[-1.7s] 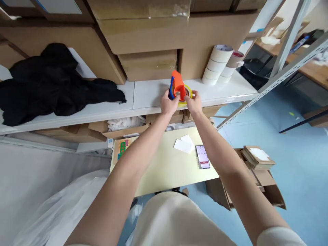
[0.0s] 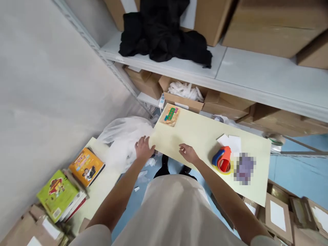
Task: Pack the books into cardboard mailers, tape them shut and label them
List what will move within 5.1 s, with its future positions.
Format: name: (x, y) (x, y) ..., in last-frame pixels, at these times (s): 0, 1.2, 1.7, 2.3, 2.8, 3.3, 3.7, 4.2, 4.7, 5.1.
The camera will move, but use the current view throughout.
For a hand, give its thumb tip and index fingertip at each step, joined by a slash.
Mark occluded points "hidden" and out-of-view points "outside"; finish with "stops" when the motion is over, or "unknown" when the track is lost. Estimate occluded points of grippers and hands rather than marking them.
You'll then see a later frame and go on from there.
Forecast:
small tan book with green title: (170, 115) (170, 115) (170, 115) (170, 115) (170, 115) (170, 115) (170, 115) (170, 115) (170, 115) (186, 135)
white foam wrapping sheet: hidden (118, 120) (131, 115) (169, 129) (177, 145) (175, 147) (178, 147) stops
left hand: (154, 146)/(150, 138) (97, 130)/(101, 128) (85, 112)/(92, 110) (136, 107)/(138, 112) (158, 123)/(157, 126) (162, 127)/(161, 129) (172, 150)/(173, 140) (166, 134)/(163, 126) unknown
right hand: (180, 151)/(178, 147) (113, 102)/(120, 108) (151, 113)/(154, 113) (192, 141)/(193, 144) (208, 152)/(206, 154) (202, 149)/(201, 149) (187, 154)/(194, 146) (182, 139)/(188, 134) (171, 119)/(173, 119) (188, 142)/(190, 142)

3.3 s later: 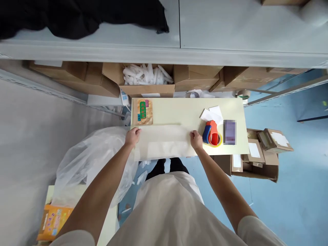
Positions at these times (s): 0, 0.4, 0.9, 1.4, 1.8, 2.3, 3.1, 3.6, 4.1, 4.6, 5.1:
small tan book with green title: (143, 111) (143, 111) (143, 111) (142, 110) (170, 127) (186, 138) (186, 137) (193, 139) (180, 135) (179, 136) (189, 132)
white foam wrapping sheet: (164, 141) (167, 140) (167, 140) (167, 140) (167, 140) (167, 140) (171, 141) (177, 142) (176, 140) (175, 140) (186, 134)
left hand: (141, 130)/(140, 131) (162, 149)/(159, 138) (148, 135)/(141, 127) unknown
right hand: (192, 133)/(190, 133) (179, 145)/(183, 133) (168, 133)/(171, 124) (147, 116)/(148, 115) (177, 135)/(178, 133) (193, 147)/(194, 142) (191, 145)/(193, 140) (197, 146)/(199, 144) (180, 150)/(179, 144) (186, 145)/(186, 140) (191, 141)/(194, 137)

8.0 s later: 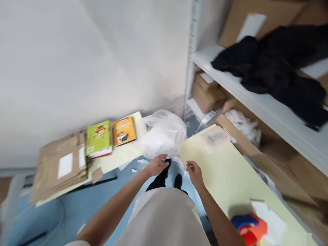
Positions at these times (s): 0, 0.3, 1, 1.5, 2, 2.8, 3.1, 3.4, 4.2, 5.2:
brown cardboard mailer with white label: (67, 164) (67, 164) (61, 167) (64, 166) (49, 176) (111, 163) (187, 172) (203, 180) (228, 181) (221, 185)
left hand: (169, 163)/(169, 156) (125, 178)/(125, 172) (68, 182)/(68, 179) (55, 183)/(59, 182) (28, 192)/(31, 192) (80, 163)/(78, 164) (164, 156)/(164, 148) (190, 154)/(185, 147) (206, 160)/(209, 154) (205, 173)/(211, 161)
right hand: (188, 165)/(188, 163) (157, 161)/(157, 159) (78, 176)/(74, 171) (76, 174)/(77, 173) (58, 191)/(61, 192) (141, 160)/(147, 153) (225, 202)/(226, 202) (237, 219)/(238, 221) (254, 199)/(254, 199) (226, 209)/(239, 202)

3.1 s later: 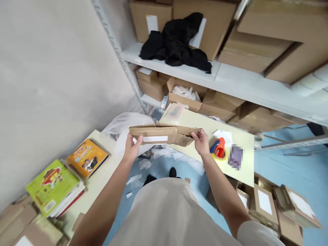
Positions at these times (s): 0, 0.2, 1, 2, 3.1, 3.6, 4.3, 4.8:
orange and blue tape dispenser: (219, 148) (219, 148) (219, 148) (219, 148) (219, 148) (219, 149) (222, 140) (203, 136)
brown cardboard mailer with white label: (164, 135) (177, 133) (192, 125) (193, 132) (194, 131) (196, 130) (195, 129) (190, 125)
left hand: (141, 136)/(138, 133) (159, 124)/(154, 124) (175, 125)/(175, 121) (179, 135)/(179, 126) (183, 128)/(179, 123) (189, 139)/(189, 128) (185, 139)/(187, 130) (187, 130)/(188, 125)
right hand: (191, 133)/(193, 134) (202, 137)/(204, 139) (206, 125)/(207, 126) (200, 144)/(204, 136) (204, 139)/(209, 135) (212, 148)/(215, 147) (230, 139)/(226, 143) (208, 126)/(211, 135)

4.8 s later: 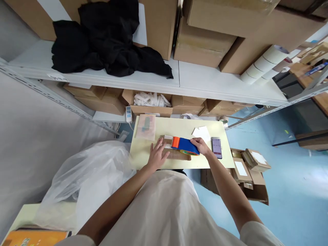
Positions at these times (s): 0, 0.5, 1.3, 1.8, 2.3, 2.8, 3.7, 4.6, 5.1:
orange and blue tape dispenser: (185, 146) (185, 146) (184, 145) (183, 147) (182, 147) (198, 147) (204, 148) (201, 147) (200, 149)
brown cardboard mailer with white label: (171, 150) (174, 150) (174, 150) (174, 150) (173, 146) (177, 144) (183, 143) (181, 144) (175, 147)
left hand: (169, 151)/(167, 142) (173, 142)/(172, 145) (170, 141)/(170, 142) (153, 145)/(153, 146) (164, 156)/(157, 137) (164, 158)/(166, 137) (189, 157)/(187, 138) (183, 154)/(181, 138) (161, 158)/(154, 144)
right hand: (189, 140)/(195, 147) (191, 141)/(196, 147) (191, 141)/(195, 147) (186, 143)/(190, 149) (185, 143)/(189, 149) (200, 144)/(205, 149) (209, 144)/(214, 148) (202, 148)/(203, 150) (194, 158)/(198, 147)

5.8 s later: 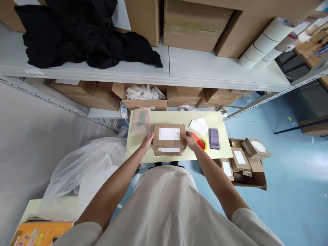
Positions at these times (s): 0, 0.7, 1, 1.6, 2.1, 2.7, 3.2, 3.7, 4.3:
small tan book with green title: (142, 119) (142, 119) (142, 119) (142, 119) (142, 119) (142, 119) (142, 119) (140, 119) (171, 129)
white foam wrapping sheet: (141, 121) (141, 121) (141, 121) (141, 121) (141, 121) (141, 121) (143, 122) (140, 120) (170, 131)
left hand: (154, 133)/(157, 135) (154, 144)/(154, 137) (160, 142)/(157, 139) (162, 151)/(151, 137) (161, 148)/(156, 136) (145, 134)/(141, 131) (143, 129)/(135, 125) (137, 129)/(135, 123) (157, 133)/(162, 128)
right hand: (183, 133)/(182, 133) (184, 147)/(186, 135) (184, 139)/(187, 132) (186, 146)/(182, 128) (185, 147)/(183, 126) (187, 142)/(192, 129) (182, 147)/(188, 137) (182, 146)/(187, 136) (182, 144)/(186, 135)

